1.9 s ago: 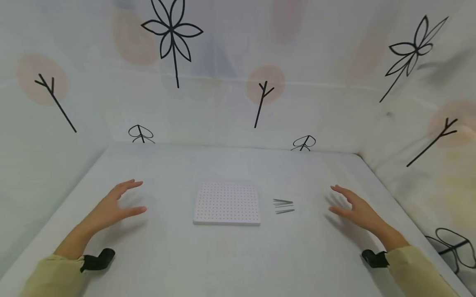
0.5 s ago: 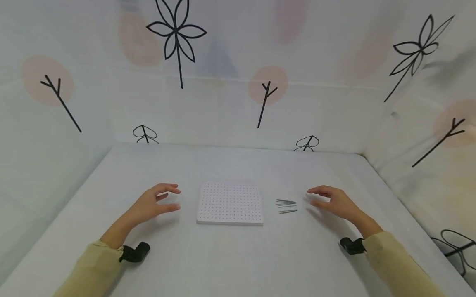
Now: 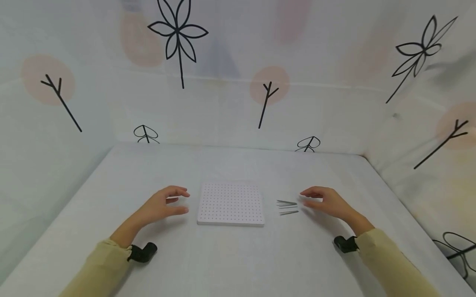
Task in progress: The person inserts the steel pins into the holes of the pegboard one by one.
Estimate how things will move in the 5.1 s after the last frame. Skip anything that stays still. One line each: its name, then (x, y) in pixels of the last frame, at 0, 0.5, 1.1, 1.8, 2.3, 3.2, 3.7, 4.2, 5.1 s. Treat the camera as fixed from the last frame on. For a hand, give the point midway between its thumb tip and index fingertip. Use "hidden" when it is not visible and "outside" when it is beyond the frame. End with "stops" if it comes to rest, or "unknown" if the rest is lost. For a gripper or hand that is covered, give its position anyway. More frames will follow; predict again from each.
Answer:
left hand: (195, 204) (204, 208) (208, 214) (209, 210) stops
right hand: (310, 200) (304, 200) (297, 200) (295, 200) (293, 202) (293, 202) (293, 201) (294, 197) (286, 194)

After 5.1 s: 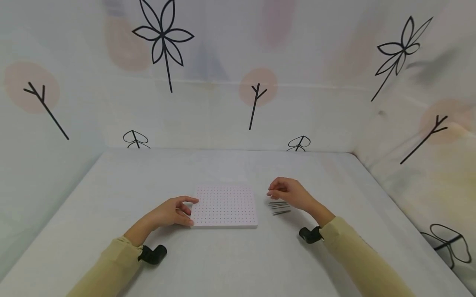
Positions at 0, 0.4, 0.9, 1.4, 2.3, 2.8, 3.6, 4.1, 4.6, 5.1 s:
thin steel pin: (271, 196) (265, 198) (257, 199) (248, 200) (238, 201) (232, 199) (228, 204) stops
right hand: (277, 194) (273, 195) (265, 197) (255, 199) (245, 202) (237, 202) (235, 206) (240, 206) (251, 208) (262, 208)

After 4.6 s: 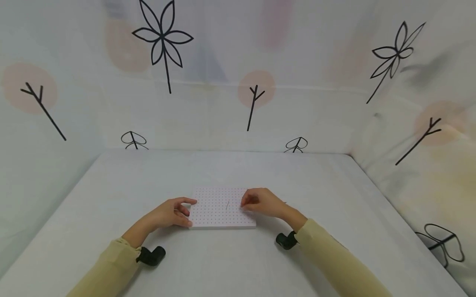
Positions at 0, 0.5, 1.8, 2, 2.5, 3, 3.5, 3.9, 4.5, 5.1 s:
thin steel pin: hidden hidden hidden hidden hidden (275, 204) (275, 205) (275, 205) (267, 194) (255, 193)
right hand: (249, 208) (260, 209) (281, 204) (282, 204) (283, 203) (281, 204) (281, 204) (280, 204) (274, 197) (261, 195)

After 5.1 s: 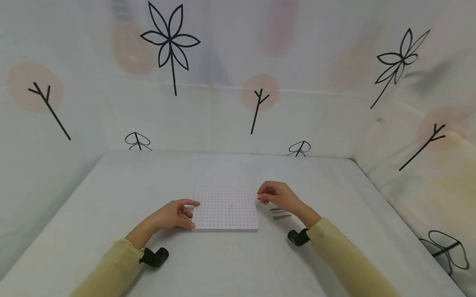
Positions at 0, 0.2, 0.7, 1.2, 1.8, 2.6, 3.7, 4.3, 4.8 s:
thin steel pin: (259, 196) (255, 196) (245, 200) (239, 203) (234, 207) stops
right hand: (265, 198) (261, 197) (253, 198) (247, 202) (242, 207) (242, 210) (260, 212) (272, 211) (282, 210)

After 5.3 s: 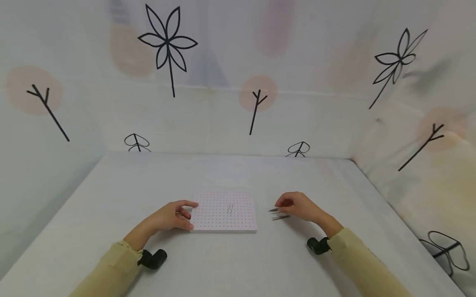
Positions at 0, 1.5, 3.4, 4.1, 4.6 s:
thin steel pin: hidden (276, 204) (246, 207) (236, 209) (232, 208)
right hand: (285, 210) (283, 205) (254, 206) (244, 210) (239, 211)

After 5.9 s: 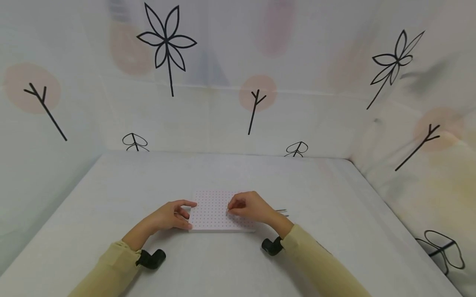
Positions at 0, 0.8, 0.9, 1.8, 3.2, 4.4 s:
thin steel pin: hidden hidden hidden hidden (276, 211) (271, 202)
right hand: (236, 213) (255, 212) (257, 212) (280, 210) (283, 213) (278, 204)

